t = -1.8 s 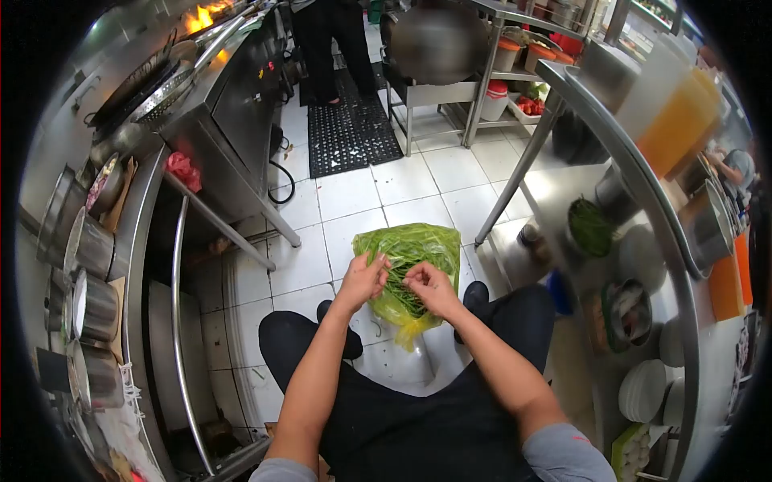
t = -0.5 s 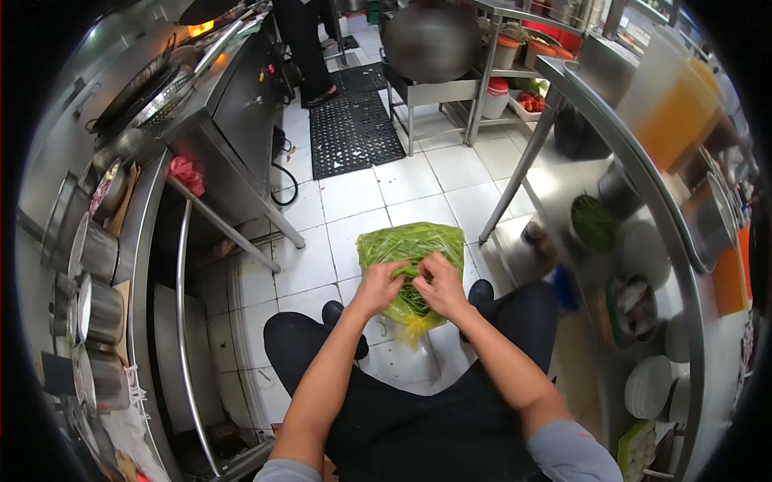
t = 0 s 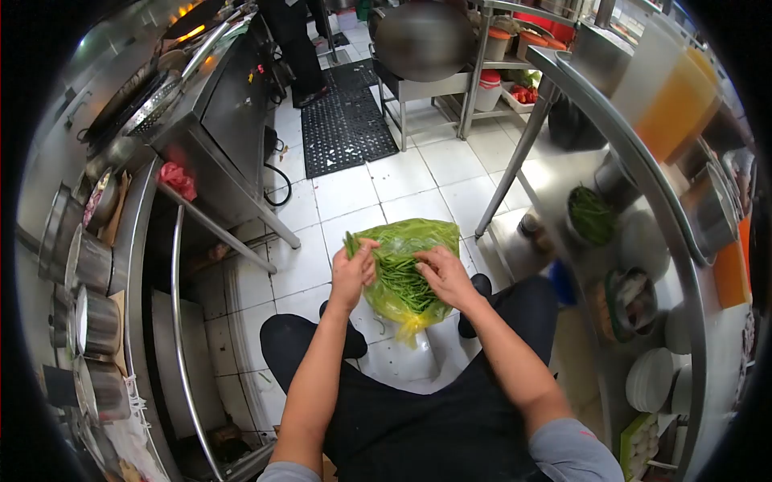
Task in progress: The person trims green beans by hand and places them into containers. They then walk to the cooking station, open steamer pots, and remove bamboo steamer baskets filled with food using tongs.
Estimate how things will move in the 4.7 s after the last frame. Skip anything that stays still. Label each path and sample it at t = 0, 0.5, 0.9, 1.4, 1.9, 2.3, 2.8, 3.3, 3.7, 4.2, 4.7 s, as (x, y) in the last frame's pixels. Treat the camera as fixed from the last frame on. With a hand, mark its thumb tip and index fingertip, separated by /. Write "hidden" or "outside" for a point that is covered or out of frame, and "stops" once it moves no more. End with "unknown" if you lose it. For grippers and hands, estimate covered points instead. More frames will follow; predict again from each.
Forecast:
bunch of green beans: (355, 251) (363, 254) (355, 253) (388, 275) (382, 271) (365, 260) (349, 253) (387, 270) (388, 271) (371, 259) (359, 254)
left hand: (366, 243)/(376, 248) (369, 245)/(381, 248) (357, 240)/(369, 246) (408, 275)/(404, 273) (398, 267)/(396, 276) (375, 248)/(380, 256) (348, 234)/(357, 243) (409, 273)/(409, 268) (403, 274)/(403, 273) (387, 254)/(386, 259) (374, 246)/(378, 254)
right hand: (420, 266)/(416, 256) (403, 272)/(401, 269) (424, 251)/(418, 255) (421, 266)/(418, 268) (427, 256)/(426, 258) (407, 279)/(403, 281) (406, 275)/(404, 270) (418, 266)/(416, 260) (421, 264)/(423, 261) (403, 283)/(401, 284) (421, 268)/(424, 259)

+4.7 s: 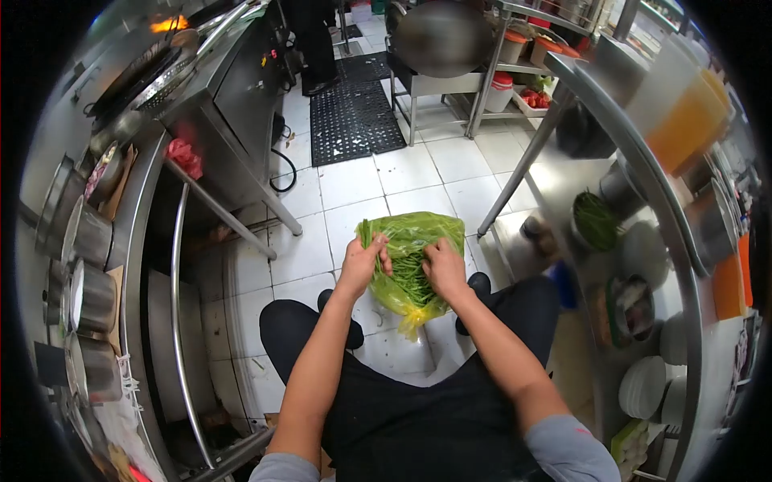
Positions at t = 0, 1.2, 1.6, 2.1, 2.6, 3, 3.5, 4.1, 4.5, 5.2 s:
bunch of green beans: (367, 242) (376, 243) (363, 240) (398, 258) (399, 268) (373, 247) (368, 242) (381, 249) (391, 257) (377, 248)
left hand: (382, 235)/(385, 244) (388, 239)/(390, 246) (371, 231)/(376, 244) (411, 260)/(409, 254) (403, 278)/(408, 264) (387, 240)/(389, 248) (383, 232)/(386, 240) (390, 257)/(386, 245) (403, 262)/(398, 249) (393, 243)/(396, 250)
right hand: (426, 261)/(429, 252) (418, 269)/(416, 271) (434, 256)/(442, 248) (430, 253)/(432, 251) (427, 270)/(433, 268) (417, 276)/(411, 270) (434, 252)/(431, 251) (421, 261)/(418, 248) (425, 262)/(427, 261) (424, 260)/(421, 265)

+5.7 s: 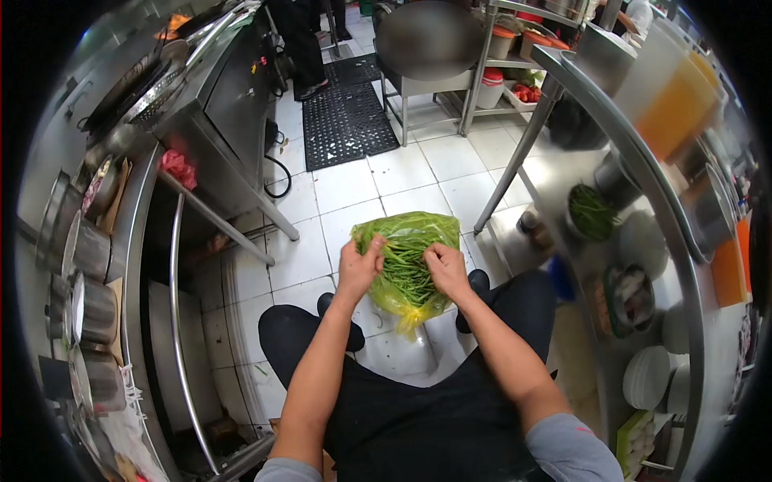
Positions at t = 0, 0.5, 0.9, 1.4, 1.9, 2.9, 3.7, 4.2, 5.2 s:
bunch of green beans: (364, 245) (371, 251) (392, 263) (391, 258) (371, 248) (380, 250) (380, 257) (370, 249) (390, 262)
left hand: (380, 238)/(383, 243) (385, 248)/(383, 253) (398, 270)/(400, 261) (409, 262)/(405, 259) (384, 244)/(386, 248) (398, 254)/(401, 247) (396, 267)/(391, 263) (388, 246)/(387, 249) (406, 267)/(404, 261)
right hand: (425, 254)/(425, 256) (405, 266)/(404, 261) (418, 264)/(419, 261) (428, 247)/(430, 247) (402, 272)/(397, 273) (421, 254)/(420, 245) (433, 247)/(433, 243) (411, 264)/(410, 266) (423, 260)/(423, 256)

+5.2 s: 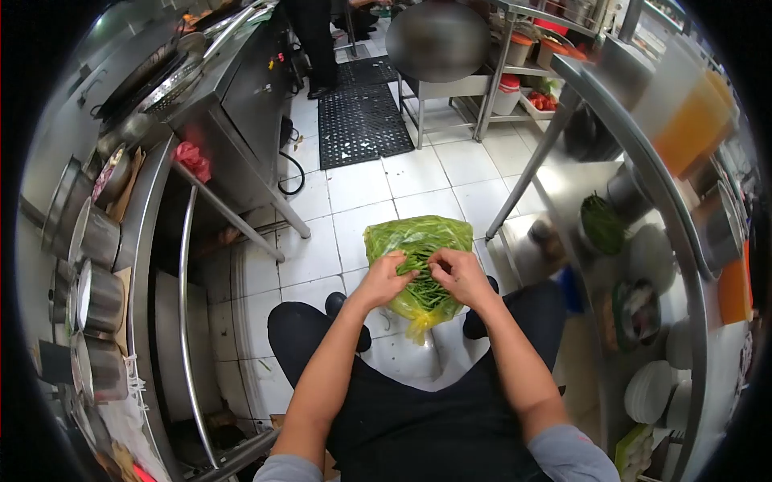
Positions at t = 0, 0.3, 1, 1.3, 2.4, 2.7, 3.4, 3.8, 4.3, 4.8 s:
bunch of green beans: (403, 265) (397, 259) (368, 241) (366, 241) (399, 265) (395, 260) (364, 241) (379, 248) (399, 261) (384, 254)
left hand: (419, 271)/(417, 264) (412, 265)/(408, 270) (380, 236)/(386, 245) (382, 239)/(385, 246) (416, 274)/(413, 271) (413, 267)/(408, 270) (380, 232)/(385, 243) (396, 245)/(396, 250) (411, 271)/(409, 266) (399, 255)/(397, 261)
right hand: (436, 264)/(436, 260) (437, 255)/(440, 255) (433, 259)/(432, 256) (420, 274)/(418, 267) (428, 268)/(426, 260) (436, 258)/(435, 254) (421, 271)/(418, 264) (415, 267)/(411, 250) (424, 264)/(424, 258) (414, 266)/(419, 268)

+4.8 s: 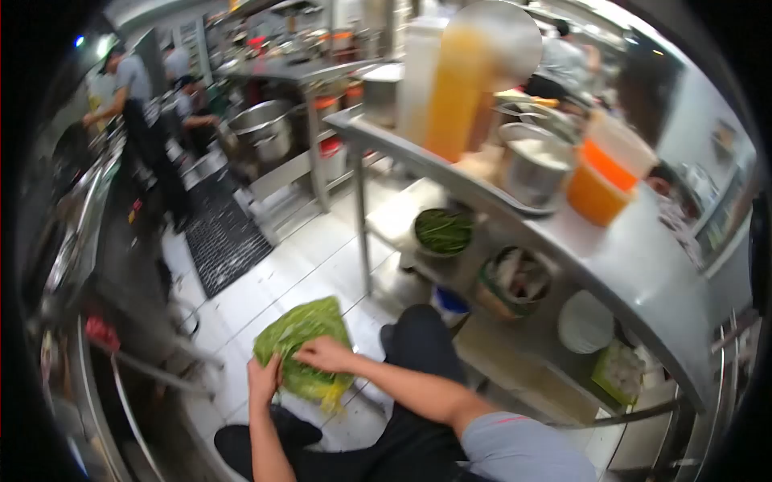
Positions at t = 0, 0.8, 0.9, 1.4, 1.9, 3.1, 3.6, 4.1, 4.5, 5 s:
bunch of green beans: (267, 358) (247, 353) (240, 358) (283, 355) (285, 357) (234, 362) (280, 355) (290, 363) (284, 366) (257, 360)
left hand: (278, 353)/(279, 359) (253, 342)/(259, 350) (242, 343)/(251, 353) (296, 354)/(294, 352) (299, 355)/(297, 363) (231, 343)/(242, 352) (292, 352)/(291, 350) (300, 365)/(294, 360) (296, 365)/(292, 362) (264, 347)/(269, 354)
right hand: (294, 357)/(302, 355) (306, 345)/(305, 344) (307, 353)/(302, 345) (299, 341)/(298, 337) (303, 340)/(308, 340) (293, 366)/(291, 357) (306, 343)/(303, 338) (304, 347)/(303, 342) (308, 348)/(312, 346) (295, 362)/(299, 369)

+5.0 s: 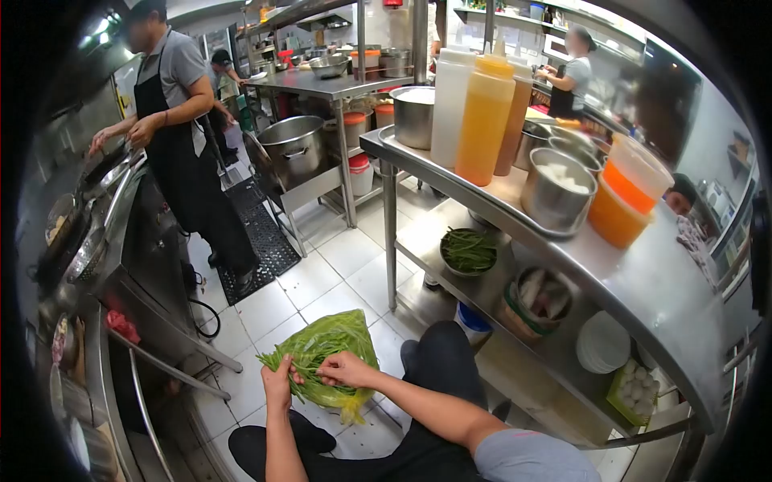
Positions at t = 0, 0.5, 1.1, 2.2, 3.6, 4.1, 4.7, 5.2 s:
bunch of green beans: (281, 366) (282, 367) (225, 195) (314, 338) (467, 248) stops
left hand: (288, 354)/(293, 361) (286, 353)/(291, 357) (243, 158)/(250, 183) (320, 318)/(334, 318) (359, 358)/(364, 355) (361, 364)/(364, 361) (360, 365)/(364, 362) (327, 355)/(330, 353)
right hand: (318, 370)/(321, 377) (324, 360)/(325, 362) (332, 379)/(324, 364) (332, 343)/(324, 344) (479, 246)/(479, 231) (477, 254)/(474, 237) (481, 243)/(476, 232) (461, 245)/(462, 232)

